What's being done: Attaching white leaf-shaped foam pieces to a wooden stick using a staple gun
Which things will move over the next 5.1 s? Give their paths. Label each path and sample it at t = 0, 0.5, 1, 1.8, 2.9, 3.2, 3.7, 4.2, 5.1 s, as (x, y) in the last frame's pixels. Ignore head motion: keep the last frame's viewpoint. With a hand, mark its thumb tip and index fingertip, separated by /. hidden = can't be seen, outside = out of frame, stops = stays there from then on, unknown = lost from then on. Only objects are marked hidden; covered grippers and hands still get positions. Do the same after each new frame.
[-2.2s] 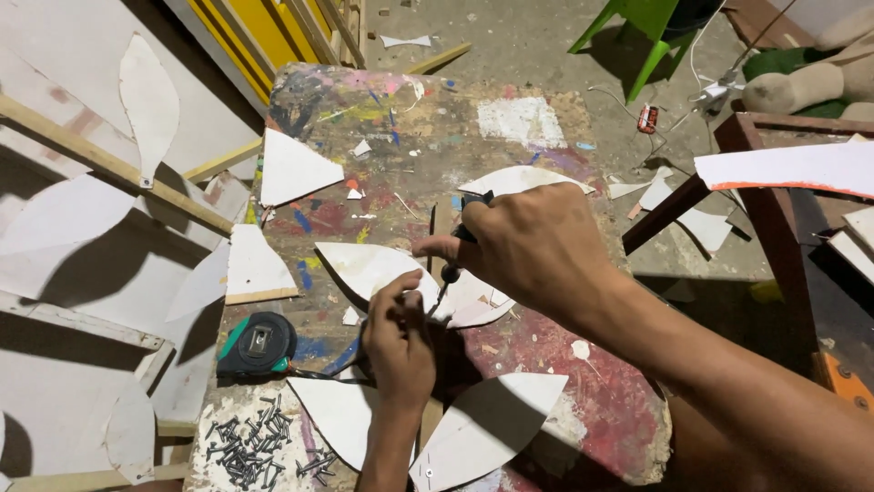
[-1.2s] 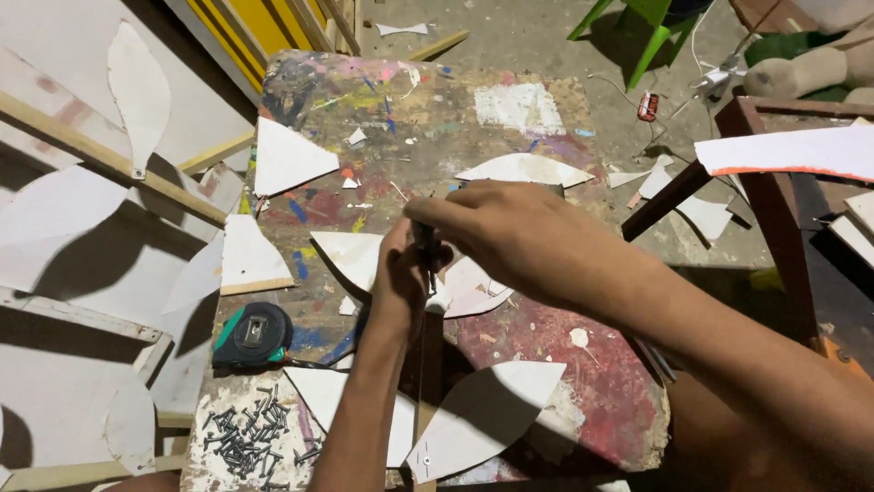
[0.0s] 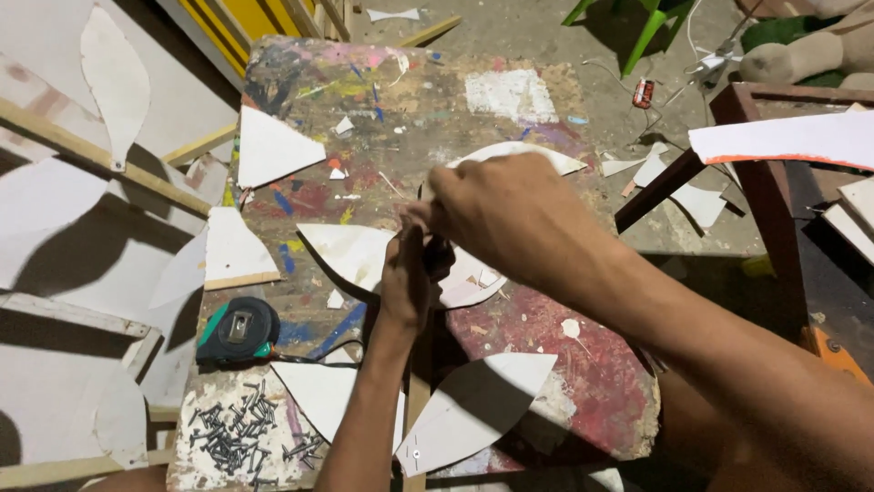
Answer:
black-handled screwdriver: (434, 246) (443, 258) (446, 246) (433, 244) (443, 229) (428, 240) (426, 249) (439, 251) (430, 248)
left hand: (412, 218)/(438, 243) (421, 244)/(433, 277) (434, 256)/(436, 242) (438, 253)/(435, 239) (423, 252)/(445, 251) (409, 236)/(441, 247) (437, 253)/(444, 256) (421, 250)/(454, 249) (415, 242)/(425, 278)
right hand: (417, 212)/(463, 210) (432, 234)/(412, 193) (409, 218)/(506, 239) (403, 200)/(476, 239) (408, 226)/(470, 215) (454, 227)/(411, 204) (367, 220)/(469, 242) (444, 238)/(445, 229) (454, 241)/(426, 220)

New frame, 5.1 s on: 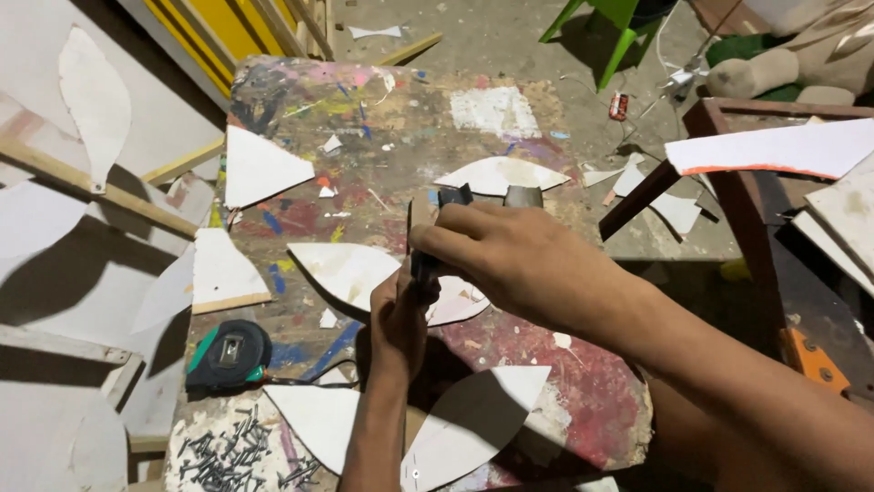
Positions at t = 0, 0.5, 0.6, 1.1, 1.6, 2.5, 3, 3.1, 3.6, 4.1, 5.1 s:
black-handled screwdriver: (423, 267) (429, 246) (421, 247) (435, 266) (439, 266) (437, 262) (433, 274) (429, 274) (443, 254) (448, 269) (445, 259)
left hand: (407, 261)/(418, 296) (430, 273)/(436, 280) (411, 267)/(429, 296) (412, 264)/(455, 279) (435, 276)/(437, 261) (414, 257)/(436, 245) (457, 280)/(444, 257) (447, 283)/(438, 259) (431, 249)/(456, 267) (446, 277)/(444, 267) (429, 272)/(457, 270)
right hand: (448, 260)/(421, 241) (398, 249)/(483, 268) (412, 260)/(471, 261) (501, 256)/(427, 232) (419, 229)/(500, 268) (453, 236)/(448, 208) (399, 254)/(492, 262) (387, 257)/(485, 260) (461, 239)/(456, 209) (417, 243)/(510, 268) (460, 266)/(437, 231)

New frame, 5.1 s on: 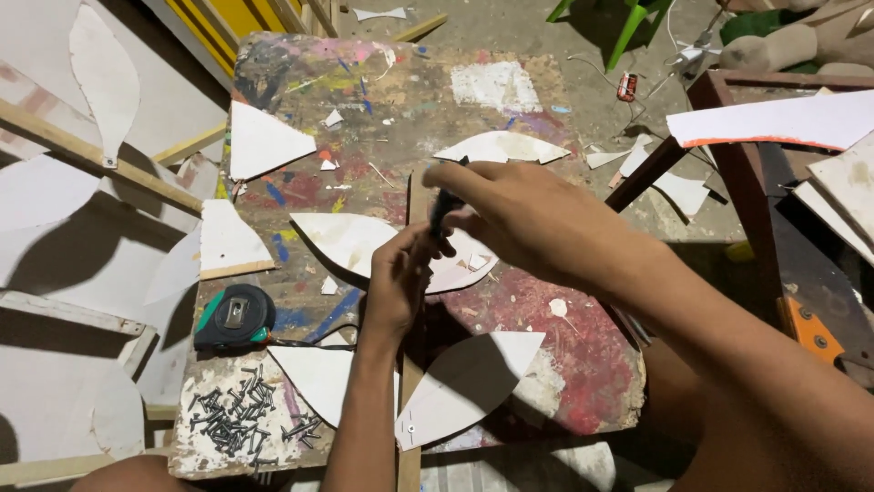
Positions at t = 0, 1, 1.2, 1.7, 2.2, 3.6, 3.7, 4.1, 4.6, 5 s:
black-handled screwdriver: (438, 221) (437, 221) (432, 225) (432, 230) (427, 216) (440, 232) (434, 221) (434, 233) (434, 240) (419, 224)
left hand: (423, 234)/(452, 236) (423, 231)/(451, 229) (416, 227)/(451, 231) (441, 242)/(433, 221) (425, 234)/(425, 223) (436, 247)/(437, 231) (424, 237)/(434, 227) (412, 230)/(444, 238) (436, 257)/(426, 238) (404, 224)/(421, 254)
right hand: (452, 226)/(430, 192) (454, 211)/(429, 184) (445, 208)/(438, 184) (404, 213)/(478, 223) (436, 227)/(447, 186) (426, 219)/(488, 222) (429, 220)/(466, 188) (449, 218)/(418, 189) (411, 223)/(495, 235) (419, 223)/(409, 176)

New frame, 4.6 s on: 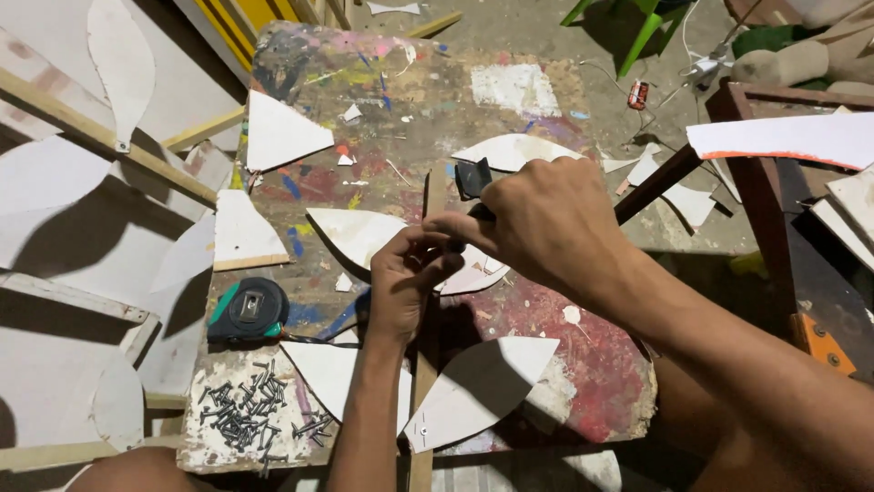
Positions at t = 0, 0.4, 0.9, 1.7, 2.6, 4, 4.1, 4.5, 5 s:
black-handled screwdriver: (459, 242) (445, 225) (458, 242) (443, 221) (447, 230) (439, 224) (439, 226) (451, 236) (453, 227)
left hand: (458, 259)/(448, 239) (429, 224)/(442, 255) (423, 234)/(454, 234) (423, 209)/(444, 228) (484, 242)/(446, 216) (424, 226)/(431, 258) (426, 223)/(431, 259) (440, 239)/(441, 222) (430, 229)/(462, 239)
right hand: (437, 224)/(522, 240) (448, 224)/(438, 176) (444, 198)/(522, 232) (490, 204)/(460, 181) (437, 180)/(500, 202) (422, 216)/(458, 176) (442, 224)/(435, 186) (440, 177)/(503, 214) (472, 207)/(451, 186)

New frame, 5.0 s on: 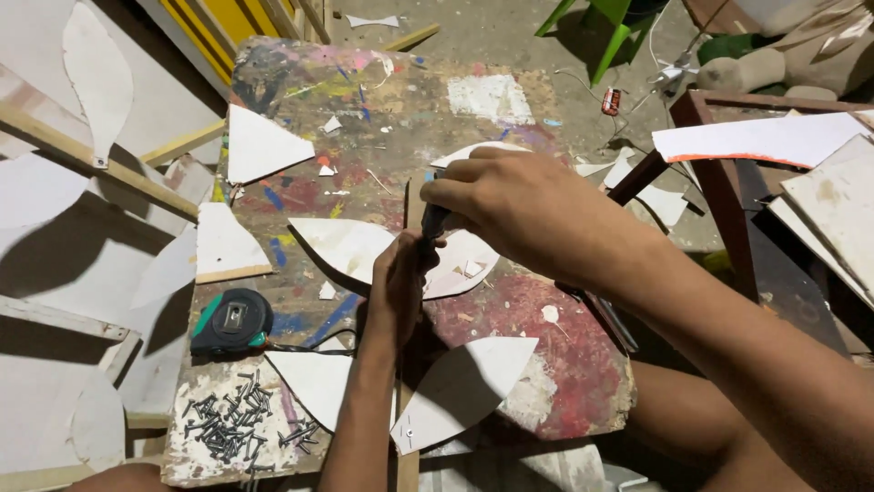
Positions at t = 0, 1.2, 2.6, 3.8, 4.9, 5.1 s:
left hand: (408, 236)/(440, 245) (429, 249)/(437, 235) (421, 246)/(436, 253) (431, 256)/(439, 237) stops
right hand: (445, 212)/(425, 193) (399, 202)/(484, 223) (412, 246)/(436, 196) (423, 214)/(486, 235) (406, 232)/(475, 223) (455, 224)/(454, 220)

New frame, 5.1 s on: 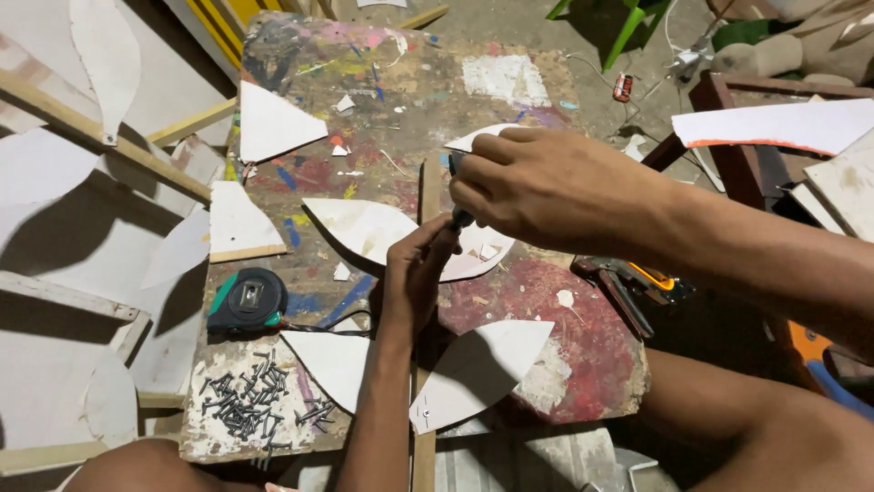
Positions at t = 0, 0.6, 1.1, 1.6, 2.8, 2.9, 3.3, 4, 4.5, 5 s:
black-handled screwdriver: (460, 219) (463, 215) (459, 233) (461, 214) (461, 237) (472, 223) (451, 213) (451, 223) stops
left hand: (452, 231)/(469, 224) (455, 223)/(463, 220) (454, 219)/(469, 229) (457, 225)/(464, 220) (413, 219)/(436, 205) (422, 218)/(445, 205) (463, 232)/(454, 211) (395, 220)/(407, 194) (413, 257)/(412, 254) (411, 268)/(415, 253)
right hand: (481, 201)/(480, 198) (449, 234)/(493, 198) (459, 218)/(529, 228) (490, 215)/(501, 183) (471, 213)/(510, 191) (484, 190)/(534, 226) (472, 218)/(465, 180) (432, 185)/(497, 213) (469, 206)/(466, 185) (459, 185)/(526, 206)

